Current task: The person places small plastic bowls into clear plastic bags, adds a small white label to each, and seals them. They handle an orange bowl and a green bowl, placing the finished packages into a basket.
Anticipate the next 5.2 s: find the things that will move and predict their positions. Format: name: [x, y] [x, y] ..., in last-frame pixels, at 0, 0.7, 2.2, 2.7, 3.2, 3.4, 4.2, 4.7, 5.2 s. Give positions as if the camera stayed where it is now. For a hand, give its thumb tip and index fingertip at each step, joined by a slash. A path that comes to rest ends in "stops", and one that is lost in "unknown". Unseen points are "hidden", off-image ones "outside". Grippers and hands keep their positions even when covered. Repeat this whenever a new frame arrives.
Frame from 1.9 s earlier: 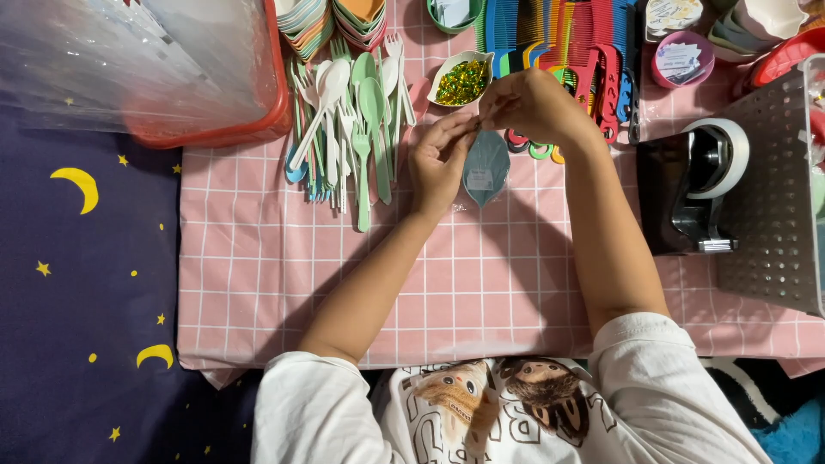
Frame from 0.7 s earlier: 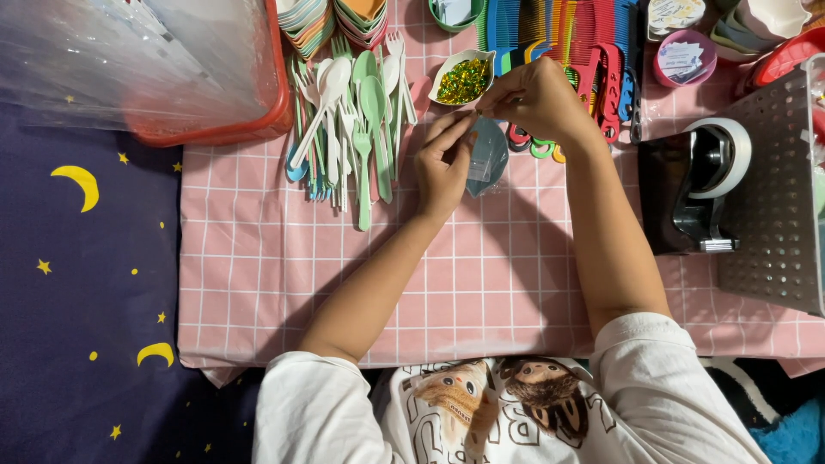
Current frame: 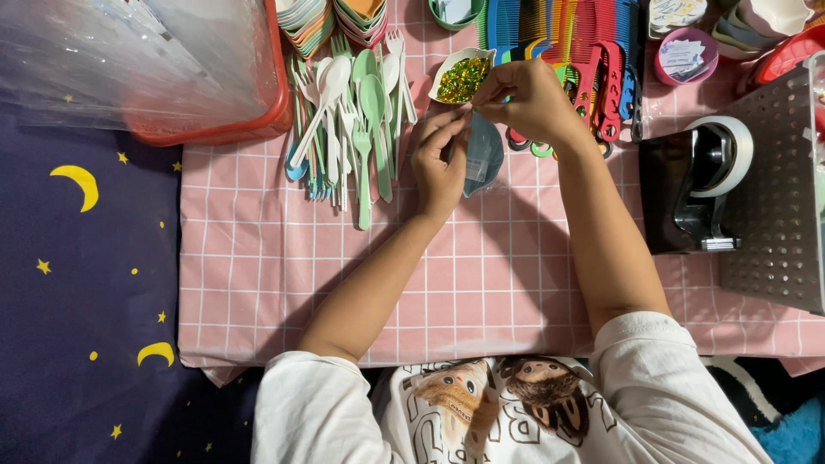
teal leaf-shaped bowl in clear bag: [482, 155] [478, 153] [480, 154] [480, 154] [479, 170] stops
left hand: [461, 128]/[470, 115] [457, 129]/[462, 111] [460, 134]/[467, 111] [460, 133]/[465, 112] [464, 128]/[468, 117] [468, 126]/[471, 121] [468, 130]/[470, 128] [467, 128]/[469, 134] [463, 124]/[463, 136]
right hand: [480, 110]/[476, 103] [479, 108]/[472, 104] [477, 107]/[474, 102] [485, 102]/[472, 102] [465, 116]/[467, 109] [463, 114]/[472, 114] [458, 108]/[489, 118] [458, 111]/[458, 110] [455, 108]/[453, 107]

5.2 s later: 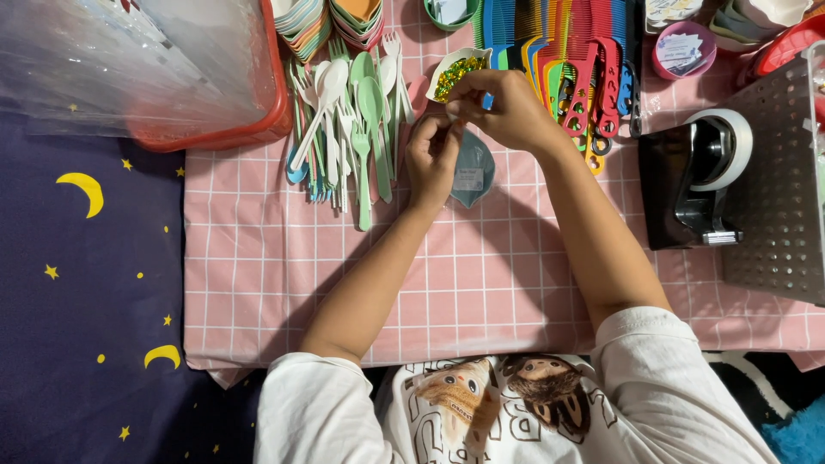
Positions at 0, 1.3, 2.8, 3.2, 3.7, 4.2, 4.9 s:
teal leaf-shaped bowl in clear bag: [470, 170] [466, 151] outside outside outside outside outside
left hand: [459, 122]/[460, 134] [434, 116]/[441, 122] [481, 159]/[491, 155] [478, 156]/[481, 153] [480, 165]/[482, 153] [474, 198]/[472, 156] [253, 13]/outside
right hand: [451, 106]/[449, 106] [503, 172]/[499, 163] outside outside outside [522, 197]/[525, 153] [505, 206]/[512, 165]

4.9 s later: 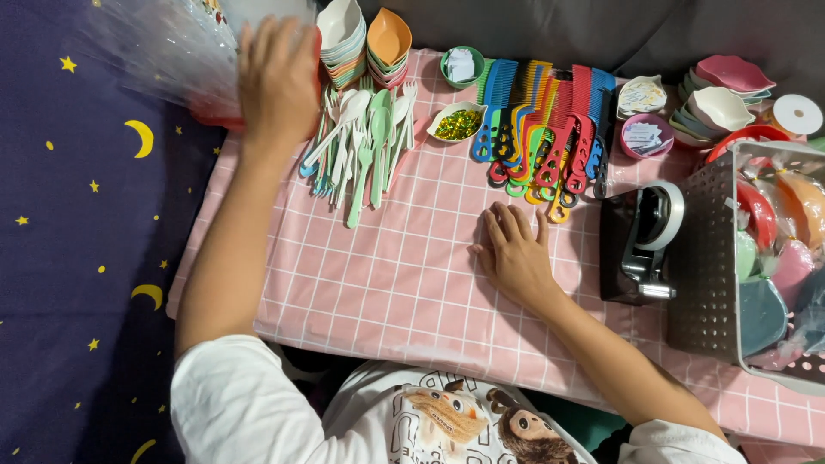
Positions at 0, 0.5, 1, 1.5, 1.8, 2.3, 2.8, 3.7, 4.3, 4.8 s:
clear plastic bag: hidden hidden [362, 66] [475, 215] [478, 238] [479, 242] [484, 275] [488, 269] [491, 281] [492, 279]
left hand: [303, 53]/[311, 26] [259, 33]/[260, 30] outside/[324, 16] [441, 149]/[454, 143] [452, 175]/[458, 170] [447, 176]/[447, 163] [462, 228]/[474, 203] [489, 235]/[490, 213] [490, 247]/[506, 231] [486, 242]/[496, 218]
right hand: [475, 245]/[488, 212] [477, 245]/[488, 214] [477, 251]/[488, 217] [543, 226]/[507, 212] [520, 219]/[513, 222] [511, 230]/[516, 219] [501, 248]/[496, 243] [504, 242]/[508, 213] [508, 237]/[512, 234] [513, 230]/[516, 233]

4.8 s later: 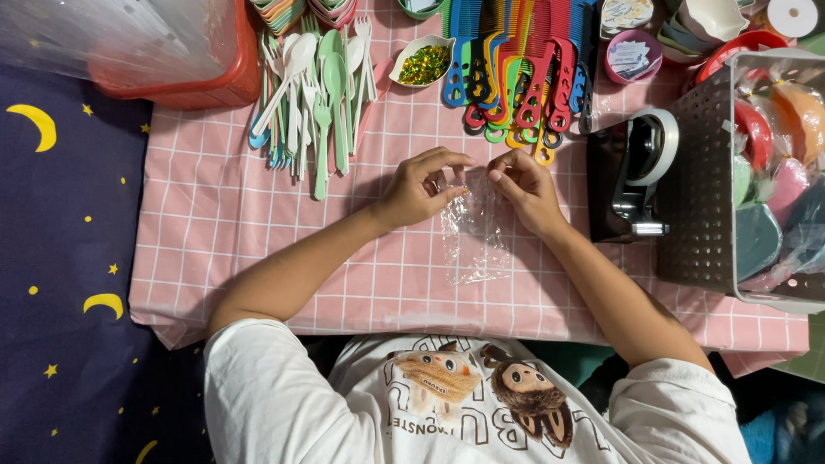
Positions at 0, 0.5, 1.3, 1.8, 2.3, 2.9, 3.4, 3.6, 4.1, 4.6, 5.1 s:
orange leaf-shaped bowl: hidden hidden hidden hidden hidden [522, 169] [536, 168] [551, 164] [553, 169] [576, 148] [534, 162]
clear plastic bag: [474, 227] [473, 223] [454, 220] [445, 208] [448, 211] [469, 216] [474, 228] [479, 223] [482, 222] [488, 225] [500, 229]
left hand: [464, 187]/[473, 159] [464, 182]/[467, 178] unknown
right hand: [492, 171]/[495, 173] [491, 174]/[491, 182] [484, 178]/[493, 190] [476, 175]/[485, 188] [479, 177]/[488, 193] [515, 144]/[506, 148] [542, 144]/[518, 154] [558, 140]/[532, 149] [560, 145]/[537, 154] [589, 131]/[564, 134] [531, 146]/[537, 155]

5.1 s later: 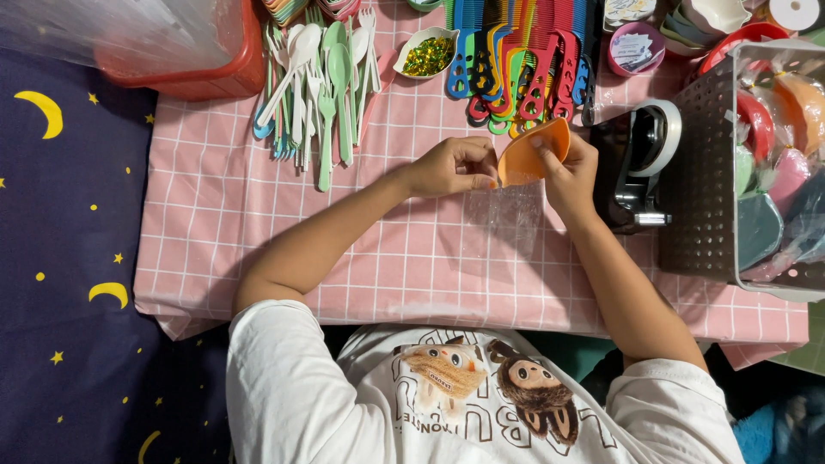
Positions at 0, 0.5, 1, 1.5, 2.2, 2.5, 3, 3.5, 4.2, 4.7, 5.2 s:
orange leaf-shaped bowl: [532, 153] [516, 152] [510, 144] [508, 139] [503, 142] [495, 143] [495, 148] [493, 142] [490, 146] stops
clear plastic bag: [499, 222] [481, 212] [483, 202] [476, 189] [468, 190] [464, 190] [472, 192] [477, 186] [478, 190] stops
left hand: [498, 186]/[493, 182] [494, 159]/[483, 154] [488, 145]/[483, 129] [485, 144]/[487, 112] [484, 146]/[494, 112] [482, 142]/[490, 108] [481, 145]/[488, 115] [480, 141]/[483, 114] outside outside outside
right hand: [530, 140]/[536, 149] [521, 146]/[530, 101] [515, 158]/[536, 99] [517, 157]/[535, 107] [526, 153]/[533, 144] [518, 161]/[521, 153] [526, 147]/[526, 142] [511, 159]/[509, 127] [513, 160]/[511, 133] stops

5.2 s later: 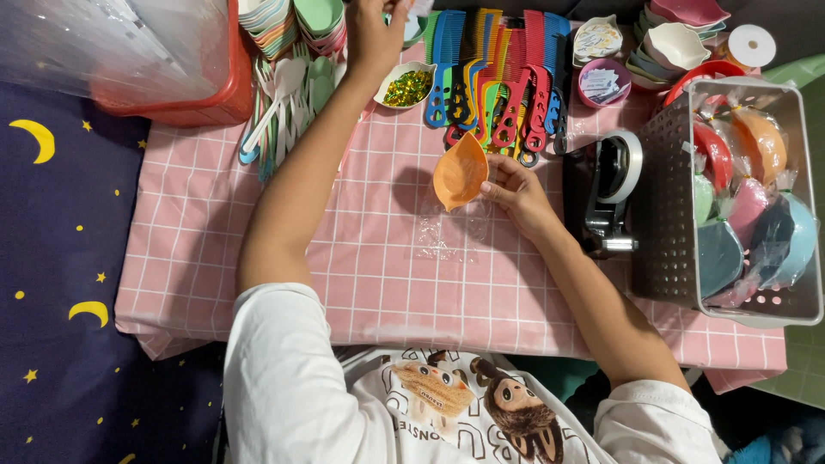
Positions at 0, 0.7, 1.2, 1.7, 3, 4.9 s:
orange leaf-shaped bowl: [460, 173] [466, 179] [467, 175] [467, 172] [465, 178] [449, 201]
small white label: [420, 6] [479, 145] [470, 165] [464, 173] [461, 181] [445, 204]
left hand: [413, 13]/[413, 8] [469, 143]/[464, 141] [463, 157]/[463, 156] [459, 155]/[456, 155] [463, 156]/[478, 141] [368, 325]/[376, 314]
right hand: [481, 186]/[479, 161] [486, 186]/[483, 163] [478, 183]/[477, 155] [478, 183]/[478, 156] [488, 175]/[489, 155] [482, 166]/[477, 169]

